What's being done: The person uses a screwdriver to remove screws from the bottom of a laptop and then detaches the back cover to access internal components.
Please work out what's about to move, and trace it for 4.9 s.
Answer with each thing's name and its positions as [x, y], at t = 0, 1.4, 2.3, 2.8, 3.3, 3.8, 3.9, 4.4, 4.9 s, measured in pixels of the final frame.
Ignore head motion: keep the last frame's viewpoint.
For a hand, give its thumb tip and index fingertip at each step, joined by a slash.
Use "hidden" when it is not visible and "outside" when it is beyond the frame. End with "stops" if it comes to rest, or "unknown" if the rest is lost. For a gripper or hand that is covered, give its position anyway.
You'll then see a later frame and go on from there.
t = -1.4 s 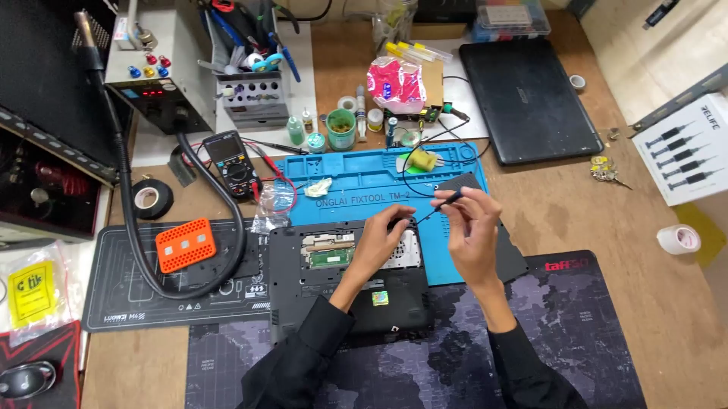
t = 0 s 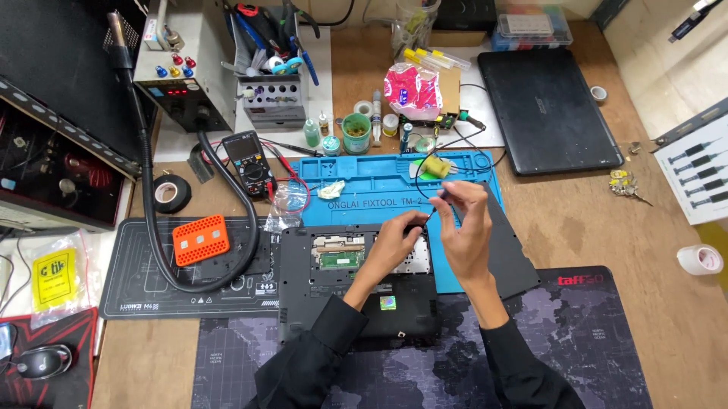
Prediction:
black and blue precision screwdriver: [438, 206] [370, 200] [385, 206] [364, 227] [354, 234] [279, 264] [277, 266] [273, 274] [268, 273]
left hand: [420, 227]/[430, 215] [331, 175]/[329, 176] [328, 186]/[326, 189] [295, 237]/[287, 233] [286, 249]/[278, 244] [260, 262]/[270, 251] [258, 261]/[271, 251] [266, 271]/[279, 256] [271, 271]/[283, 257]
right hand: [435, 198]/[450, 185] [371, 203]/[371, 191] [384, 210]/[387, 199] [372, 229]/[383, 220] [363, 235]/[373, 226] [294, 269]/[293, 252] [289, 270]/[285, 256] [269, 281]/[271, 269] [263, 284]/[261, 275]

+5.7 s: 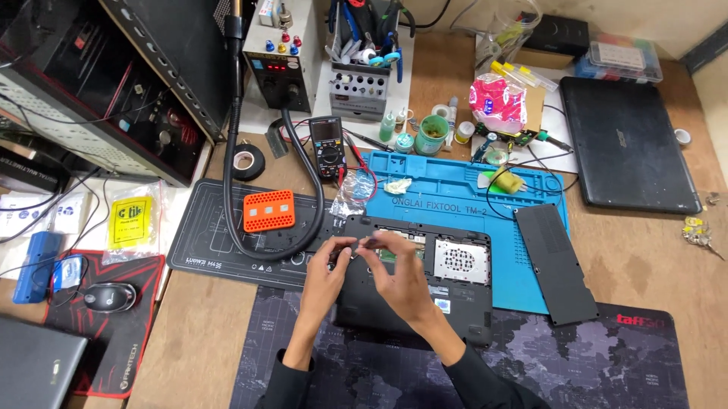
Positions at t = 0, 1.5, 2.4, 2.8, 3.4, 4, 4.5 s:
black laptop with exposed underside: [414, 279] [413, 261] [398, 261] [406, 288] [389, 296] stops
black and blue precision screwdriver: [364, 244] [522, 285] [492, 294] [481, 273] [455, 275] [462, 187] [453, 194]
left hand: [348, 247]/[358, 240] [391, 204]/[383, 220] [341, 237]/[344, 256] [360, 261]/[348, 277] [346, 254]/[325, 285] [392, 176]/[388, 175] [390, 163]/[389, 162]
right hand: [362, 251]/[375, 233] [499, 286]/[494, 278] [462, 287]/[461, 268] [458, 266]/[456, 263] [438, 274]/[447, 277] [465, 191]/[464, 179] [452, 197]/[450, 189]

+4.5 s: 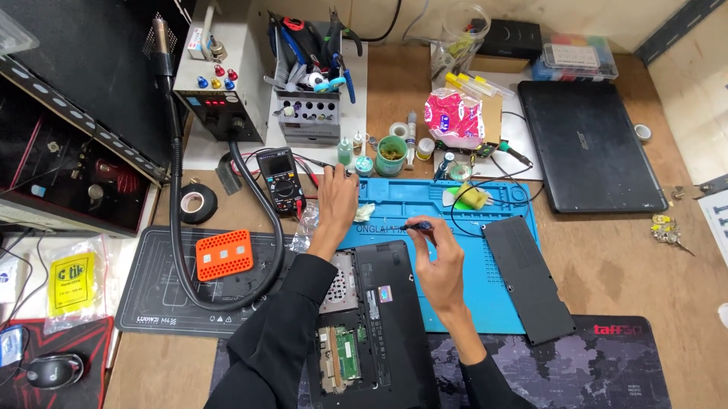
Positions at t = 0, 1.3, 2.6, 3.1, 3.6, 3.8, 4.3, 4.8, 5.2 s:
black and blue precision screwdriver: [414, 227] [460, 274] [428, 233] [424, 229] [424, 229] [426, 229] [423, 230] [420, 228] [431, 232]
left hand: [354, 187]/[353, 186] [374, 278]/[379, 272] [412, 261]/[406, 235] [409, 260]/[403, 240] [410, 260]/[404, 239] [410, 260]/[404, 239] [408, 260]/[404, 239] [407, 259]/[405, 239] [373, 235]/[376, 225]
right hand: [413, 230]/[410, 222] [479, 276]/[481, 266] [431, 234]/[441, 218] [416, 225]/[436, 213] [418, 221]/[431, 214] [420, 223]/[436, 220] [425, 224]/[437, 215] [419, 226]/[434, 210] [433, 236]/[428, 219]

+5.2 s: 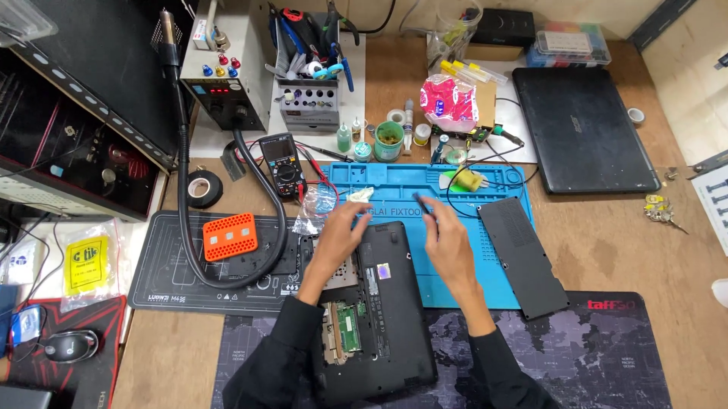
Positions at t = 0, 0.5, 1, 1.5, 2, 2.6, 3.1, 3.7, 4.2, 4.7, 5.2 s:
black laptop with exposed underside: [366, 312] [366, 312] [366, 312] [366, 312] [367, 311] [361, 313] [350, 294] [372, 294] stops
black and blue precision screwdriver: [425, 209] [427, 231] [427, 230] [424, 228] [432, 283] [452, 327] [445, 320] [444, 207] [427, 203] [432, 212] [454, 202]
left hand: [370, 215]/[374, 206] [350, 178]/[351, 175] [347, 174]/[351, 172] [359, 178]/[358, 178] [362, 210]/[358, 219] [358, 210]/[353, 201] [299, 201]/[299, 203] [292, 288]/[292, 299] [292, 282]/[287, 296] [274, 314]/[287, 312] [363, 245]/[365, 248]
right hand: [427, 213]/[422, 197] [419, 227]/[415, 217] [418, 226]/[414, 218] [417, 225]/[414, 216] [411, 285]/[419, 295] [426, 334]/[431, 331] [425, 322]/[433, 321] [422, 214]/[425, 223] [405, 212]/[410, 220] [412, 219]/[413, 214] [451, 210]/[450, 197]

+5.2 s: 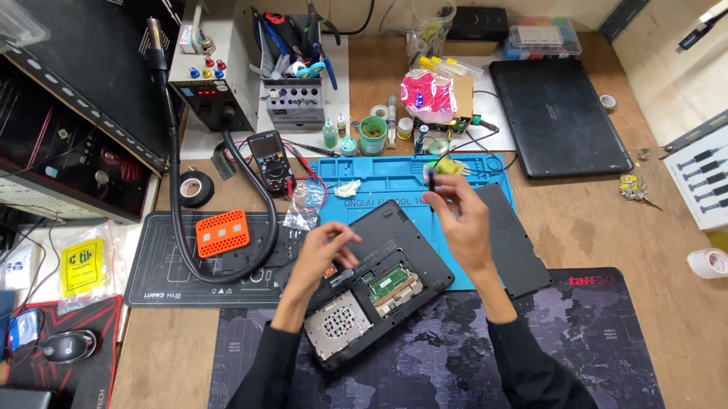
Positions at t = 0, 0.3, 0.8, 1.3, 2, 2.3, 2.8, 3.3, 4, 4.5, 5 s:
black and blue precision screwdriver: [432, 185] [467, 218] [468, 225] [477, 236] [470, 245] [473, 242] [458, 222] [434, 222] [433, 215] [452, 209] [430, 174]
left hand: [351, 234]/[354, 237] [390, 242]/[383, 240] [395, 242]/[390, 240] [404, 248]/[399, 246] [400, 253]/[396, 254] [403, 252]/[399, 253] [421, 257]/[406, 231] [424, 255]/[411, 221] [424, 256]/[411, 222] [404, 248]/[397, 223] [384, 216]/[385, 202]
right hand: [429, 192]/[429, 180] [479, 217]/[489, 205] [479, 223]/[489, 212] [489, 235]/[499, 225] [485, 245]/[494, 237] [485, 240]/[496, 235] [461, 225]/[483, 210] [440, 222]/[450, 206] [438, 212]/[446, 193] [457, 210]/[476, 193] [434, 175]/[454, 156]

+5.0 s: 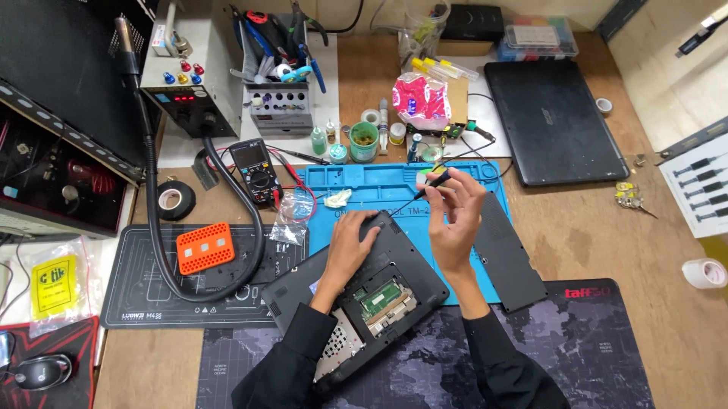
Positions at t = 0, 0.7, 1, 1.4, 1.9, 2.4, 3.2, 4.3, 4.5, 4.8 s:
black laptop with exposed underside: [354, 299] [356, 297] [356, 297] [356, 297] [356, 297] [356, 297] [356, 297] [357, 269] stops
black and blue precision screwdriver: [427, 190] [403, 184] [388, 184] [391, 183] [391, 185] [388, 190] [424, 180] [434, 252] [439, 255] [452, 248]
left hand: [378, 227]/[378, 212] [382, 225]/[379, 214] [382, 226]/[381, 213] [382, 226]/[382, 213] [382, 225]/[381, 212] [381, 225]/[379, 212] [371, 243]/[368, 225] [297, 223]/[295, 206] [310, 219]/[310, 206] [309, 222]/[310, 208]
right hand: [430, 190]/[452, 171] [408, 182]/[419, 164] [389, 177]/[394, 160] [383, 179]/[396, 164] [387, 181]/[400, 166] [380, 183]/[392, 170] [420, 189]/[426, 166] [409, 257]/[440, 262] [412, 259]/[441, 264] [436, 251]/[448, 249]

